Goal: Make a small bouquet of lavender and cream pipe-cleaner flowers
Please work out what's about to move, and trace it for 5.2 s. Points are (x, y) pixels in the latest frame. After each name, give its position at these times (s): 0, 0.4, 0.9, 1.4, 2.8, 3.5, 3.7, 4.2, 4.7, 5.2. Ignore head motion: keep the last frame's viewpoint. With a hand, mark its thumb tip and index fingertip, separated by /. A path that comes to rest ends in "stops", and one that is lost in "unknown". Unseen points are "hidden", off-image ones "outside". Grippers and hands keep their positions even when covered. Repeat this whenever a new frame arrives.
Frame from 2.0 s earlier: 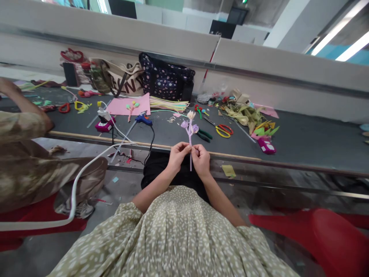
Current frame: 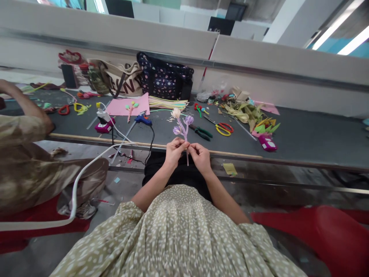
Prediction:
left hand: (190, 144)/(187, 146) (190, 144)/(189, 147) (191, 143)/(191, 145) (191, 144)/(188, 146) (189, 144)/(188, 147) (187, 139)/(184, 139) (187, 136)/(184, 137) (185, 133)/(182, 132) (191, 141)/(189, 141) (190, 141)/(188, 142)

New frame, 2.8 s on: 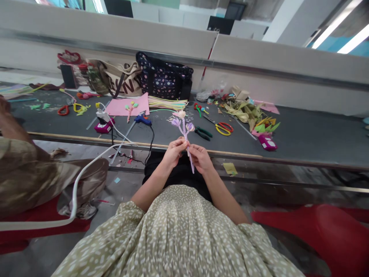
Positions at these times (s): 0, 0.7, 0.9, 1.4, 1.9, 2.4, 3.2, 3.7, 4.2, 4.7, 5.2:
left hand: (189, 143)/(188, 147) (187, 138)/(183, 139) (187, 136)/(184, 137) (185, 133)/(182, 132) (191, 141)/(188, 141) (190, 141)/(188, 142) (191, 143)/(188, 143) (192, 143)/(190, 141) (191, 142)/(188, 144) (190, 141)/(186, 145) (192, 142)/(189, 145)

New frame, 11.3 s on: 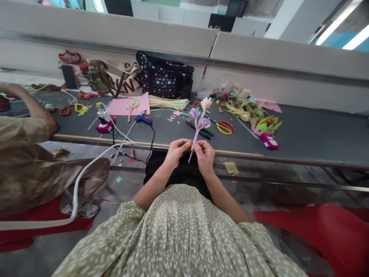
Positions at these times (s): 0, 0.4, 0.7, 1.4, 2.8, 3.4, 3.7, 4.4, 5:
lavender and cream pipe-cleaner flower bouquet: (197, 130) (197, 129) (197, 129) (190, 131) (184, 131) (187, 133) (188, 133) (190, 134) (191, 131)

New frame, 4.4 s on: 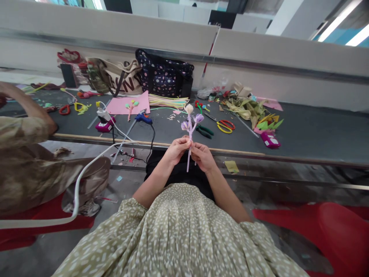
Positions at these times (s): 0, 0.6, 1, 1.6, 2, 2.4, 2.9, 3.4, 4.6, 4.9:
lavender and cream pipe-cleaner flower bouquet: (190, 132) (191, 130) (191, 130) (192, 131) (191, 131) (191, 131) (192, 132) (198, 129) (190, 130) (190, 130)
left hand: (193, 143)/(190, 146) (193, 142)/(190, 142) (192, 141)/(192, 143) (192, 141)/(192, 144) (193, 142)/(190, 145) (193, 143)/(191, 146) (193, 144)/(191, 147) (197, 147)/(196, 139) (192, 140)/(190, 143) (192, 141)/(191, 143)

